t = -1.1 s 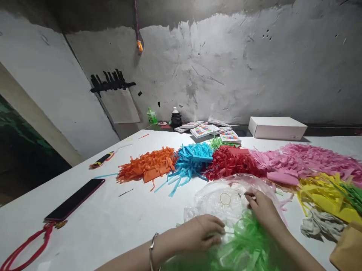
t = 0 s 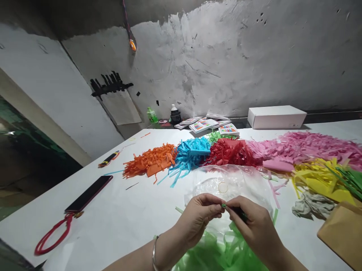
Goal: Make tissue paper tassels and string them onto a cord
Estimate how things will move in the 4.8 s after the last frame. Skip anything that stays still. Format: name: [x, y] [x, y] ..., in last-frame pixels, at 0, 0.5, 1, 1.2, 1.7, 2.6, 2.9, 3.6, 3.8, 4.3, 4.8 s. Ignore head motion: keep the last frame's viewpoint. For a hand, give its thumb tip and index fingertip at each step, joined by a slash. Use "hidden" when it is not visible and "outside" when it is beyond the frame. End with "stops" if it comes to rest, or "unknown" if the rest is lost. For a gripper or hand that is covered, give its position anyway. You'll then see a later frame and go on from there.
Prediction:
light green fringed tissue tassel: [238, 233] [239, 237] [238, 243] [237, 243] [238, 245] [236, 240] [236, 237] [230, 227] [192, 211] [177, 227] [177, 227]
light green fringed tissue tassel: [206, 256] [206, 256] [206, 256] [206, 256] [206, 256] [206, 256] [206, 256] [206, 256] [206, 256] outside outside
left hand: [226, 209]/[221, 204] [225, 214]/[223, 210] [221, 220]/[224, 217] [219, 218]/[222, 215] [217, 224]/[221, 220] [221, 222]/[220, 219] [219, 221]/[220, 218] [198, 207]/[197, 210] [150, 197]/[149, 196] outside/[214, 237] outside
right hand: [230, 209]/[226, 210] [229, 212]/[226, 218] [227, 216]/[225, 223] [226, 216]/[222, 222] [224, 218]/[222, 226] [225, 220]/[223, 228] [224, 222]/[221, 225] [223, 223]/[218, 203] outside outside outside

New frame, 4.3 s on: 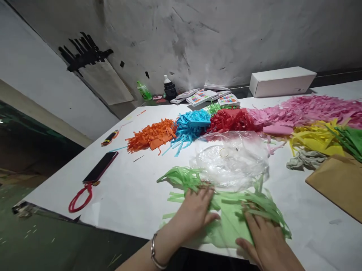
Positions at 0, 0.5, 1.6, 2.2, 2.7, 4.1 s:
light green fringed tissue tassel: [229, 221] [238, 217] [249, 224] [253, 227] [243, 226] [240, 227]
left hand: [219, 217]/[215, 190] [241, 264]/[244, 242] [230, 210]/[228, 214] [237, 229]/[245, 226] [221, 219]/[225, 228] [223, 220]/[230, 228]
right hand: [238, 236]/[242, 210] [253, 253]/[247, 225] [267, 228]/[267, 235] [258, 241]/[251, 240] [265, 230]/[260, 236] [257, 225]/[247, 223]

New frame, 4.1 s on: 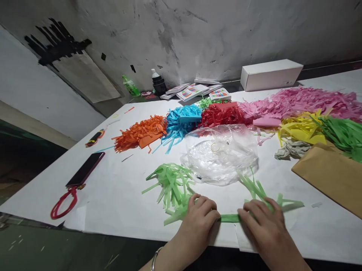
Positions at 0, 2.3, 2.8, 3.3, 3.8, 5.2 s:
light green fringed tissue tassel: [228, 218] [215, 204] [226, 176] [222, 179] [225, 185] hidden
left hand: [214, 213]/[220, 219] [220, 182]/[215, 186] [212, 153]/[216, 155] [224, 163]/[219, 163] [219, 173]/[222, 172] [259, 165]/[264, 167]
right hand: [246, 215]/[237, 214] [218, 182]/[214, 183] [224, 160]/[228, 171] [225, 166]/[224, 175] [223, 174]/[224, 182] [281, 140]/[283, 135]

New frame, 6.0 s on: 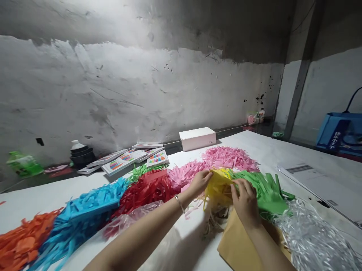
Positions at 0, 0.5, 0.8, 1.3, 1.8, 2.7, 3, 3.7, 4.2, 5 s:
stack of yellow fringed tissue: [221, 184] [211, 204] [210, 206] [210, 207] stops
left hand: [217, 174]/[216, 178] [208, 199]/[207, 210] [209, 204]/[210, 207] [211, 208]/[212, 205] [212, 209]/[209, 212] [213, 212]/[209, 213] [213, 211]/[210, 212] [213, 212]/[211, 211] [213, 211]/[211, 211] [212, 214]/[211, 215]
right hand: [232, 185]/[231, 181] [210, 206]/[211, 202] [212, 205]/[211, 211] [213, 204]/[214, 212] [211, 207]/[213, 212] [212, 208]/[212, 214] [213, 206]/[214, 212] [211, 211]/[214, 214] [212, 209]/[213, 216] [209, 213]/[216, 216]

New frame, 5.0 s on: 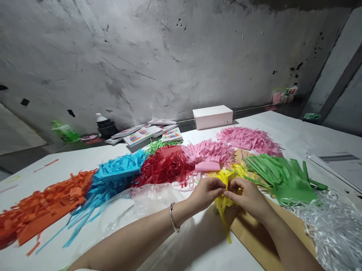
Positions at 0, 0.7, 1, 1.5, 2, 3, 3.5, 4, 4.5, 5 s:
stack of yellow fringed tissue: [227, 187] [227, 187] [227, 187] [227, 187] [228, 184] [232, 182] [236, 175] [270, 172] [251, 162] [251, 167]
yellow fringed tissue sheet: hidden hidden hidden hidden hidden hidden [216, 154] [205, 138] [243, 181] [211, 209]
left hand: [228, 192]/[227, 192] [229, 191]/[227, 191] [229, 192]/[227, 191] [230, 190]/[226, 191] [223, 187]/[222, 191] [227, 183]/[228, 187] [201, 153]/[199, 160] [196, 123]/[197, 123] [247, 191]/[243, 165] outside
right hand: [225, 190]/[231, 194] [228, 189]/[229, 193] [228, 188]/[230, 193] [229, 187]/[231, 194] [236, 182]/[234, 182] [253, 177]/[244, 168] [261, 165]/[265, 161] [304, 171]/[303, 155] [253, 184]/[246, 161] [232, 193]/[204, 179]

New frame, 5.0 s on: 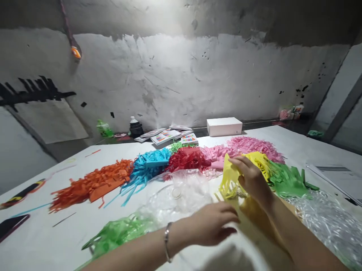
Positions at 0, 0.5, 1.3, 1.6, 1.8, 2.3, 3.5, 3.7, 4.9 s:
yellow fringed tissue sheet: [230, 178] [213, 235] [195, 267] [222, 263] [221, 255] [177, 268] outside outside outside
left hand: [237, 232]/[245, 226] [203, 240]/[200, 212] outside outside outside outside outside outside [181, 253]/[177, 261]
right hand: [243, 172]/[227, 160] [249, 237]/[227, 219] [215, 269]/[202, 252] [251, 239]/[237, 225] [253, 264]/[236, 247] outside outside outside [213, 255]/[213, 255]

